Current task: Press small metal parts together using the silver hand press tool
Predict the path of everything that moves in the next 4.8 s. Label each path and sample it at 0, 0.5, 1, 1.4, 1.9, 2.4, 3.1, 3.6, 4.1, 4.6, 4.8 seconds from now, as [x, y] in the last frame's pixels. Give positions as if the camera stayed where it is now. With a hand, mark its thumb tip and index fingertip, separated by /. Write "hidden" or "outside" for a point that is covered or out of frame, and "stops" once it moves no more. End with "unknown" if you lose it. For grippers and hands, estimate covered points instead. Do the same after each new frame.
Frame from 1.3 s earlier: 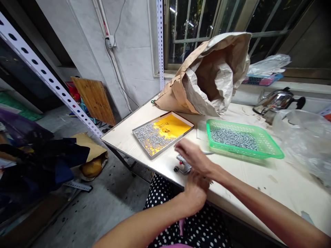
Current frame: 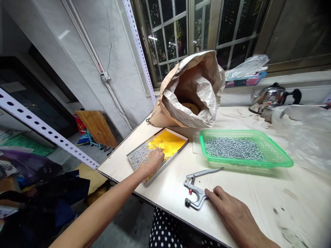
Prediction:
silver hand press tool: [199, 192] [199, 192] [199, 192] [199, 192] [197, 188] [198, 188] [197, 189] [196, 189] [201, 193] [206, 189] [206, 188]
left hand: [162, 158]/[163, 162] [156, 156]/[158, 158] [150, 155]/[152, 157] [176, 175]/[177, 175] [188, 189]/[186, 191] [188, 191]/[185, 196] [187, 192]/[185, 198] [186, 193]/[183, 200] [206, 199]/[207, 179] [208, 192]/[205, 185] [207, 191]/[205, 190]
right hand: [222, 204]/[206, 194] [210, 197]/[209, 197] [209, 197]/[208, 196] [207, 194]/[209, 197] [205, 192]/[207, 194] [206, 191]/[206, 193] [211, 205]/[204, 168] [208, 198]/[203, 171] [206, 199]/[199, 170] [210, 193]/[210, 186] [207, 191]/[213, 190]

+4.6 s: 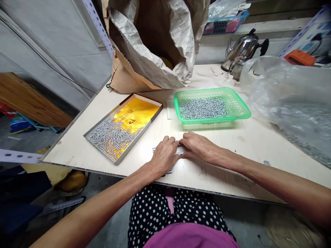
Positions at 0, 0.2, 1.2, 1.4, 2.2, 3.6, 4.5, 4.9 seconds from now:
silver hand press tool: [178, 151] [178, 150] [161, 151] [160, 161] [164, 158] [166, 156] [167, 161] [168, 162]
left hand: [180, 154]/[178, 148] [180, 153]/[178, 152] [150, 173]/[156, 170] [151, 176]/[156, 171] [134, 129]/[138, 131] [157, 158]/[154, 161] [162, 169]/[153, 173] [163, 172]/[154, 178]
right hand: [182, 153]/[182, 147] [180, 152]/[184, 151] [153, 161]/[155, 163] [151, 157]/[150, 159] [176, 161]/[171, 155] [176, 159]/[173, 158] [173, 163]/[173, 157] [176, 152]/[172, 148]

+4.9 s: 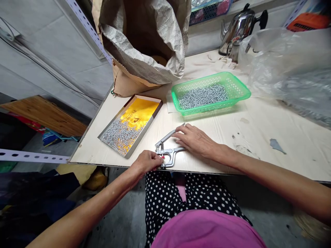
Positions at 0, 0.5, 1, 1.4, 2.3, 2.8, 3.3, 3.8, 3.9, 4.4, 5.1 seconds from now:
left hand: [167, 160]/[159, 165] [167, 160]/[160, 166] [168, 160]/[163, 165] [170, 161]/[163, 164] [168, 161]/[161, 164] [168, 161]/[160, 164] [167, 160]/[160, 164] [167, 161]/[161, 165] [167, 161]/[161, 164] [168, 160]/[161, 164] [178, 157]/[178, 139]
right hand: [177, 141]/[173, 138] [178, 149]/[179, 136] [183, 158]/[182, 139] [183, 136]/[181, 139] [178, 137]/[176, 138] [178, 134]/[175, 134] [177, 145]/[175, 137] [180, 157]/[177, 134] [180, 157]/[180, 135] [179, 154]/[180, 140] [182, 157]/[176, 138]

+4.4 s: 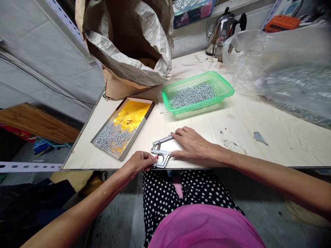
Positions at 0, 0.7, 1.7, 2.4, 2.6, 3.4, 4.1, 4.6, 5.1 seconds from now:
silver hand press tool: [166, 154] [170, 149] [158, 148] [161, 158] [159, 156] [159, 152] stops
left hand: [160, 160]/[154, 164] [171, 156]/[170, 138] [179, 157]/[174, 143] [181, 161]/[184, 150] [180, 159]/[184, 149] [126, 135]/[129, 137] [129, 135]/[131, 136] [135, 142]/[137, 145] [152, 154]/[146, 162]
right hand: [171, 153]/[172, 139] [174, 156]/[167, 138] [172, 140]/[172, 140] [150, 156]/[152, 160] [144, 155]/[143, 158] [167, 155]/[165, 154] [169, 152]/[168, 152] stops

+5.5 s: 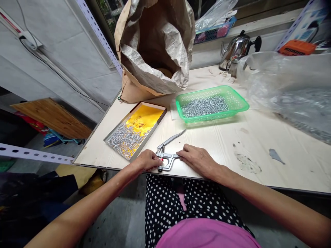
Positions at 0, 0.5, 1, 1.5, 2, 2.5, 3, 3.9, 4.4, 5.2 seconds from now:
silver hand press tool: [170, 156] [171, 158] [171, 157] [170, 157] [179, 149] [178, 146] [169, 156] [164, 160] [168, 160] [169, 158]
left hand: [164, 163]/[157, 166] [167, 165]/[158, 170] [169, 165]/[160, 169] [164, 159]/[161, 159] [182, 157]/[178, 145] [179, 154]/[175, 144] [200, 178]/[194, 166] [145, 138]/[148, 138] [137, 132]/[139, 132] [137, 130]/[139, 131]
right hand: [182, 156]/[179, 156] [182, 159]/[181, 157] [181, 161]/[174, 136] [182, 159]/[183, 147] [186, 155]/[184, 144] [184, 153]/[183, 143] [184, 137]/[186, 138] [190, 96]/[192, 96] [179, 164]/[177, 162] [180, 160]/[181, 162]

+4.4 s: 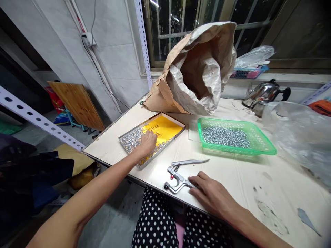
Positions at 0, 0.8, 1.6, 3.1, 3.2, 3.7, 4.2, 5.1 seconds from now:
silver hand press tool: [182, 180] [182, 178] [184, 175] [184, 178] [185, 178] [194, 177] [192, 173] [184, 170]
small metal pin: hidden [160, 135] [175, 180] [175, 185] [175, 186] hidden hidden [175, 176]
left hand: [154, 139]/[155, 140] [158, 139]/[158, 140] [178, 177]/[170, 182] [177, 183]/[167, 189] [175, 180]/[168, 184] [196, 186]/[195, 168] [197, 180]/[190, 174] [162, 173]/[167, 167]
right hand: [193, 188]/[190, 185] [193, 185]/[193, 187] [195, 180]/[195, 181] [198, 184]/[199, 171] [198, 185]/[199, 172] [200, 187]/[198, 170] [198, 177]/[198, 176] [203, 215]/[195, 187]

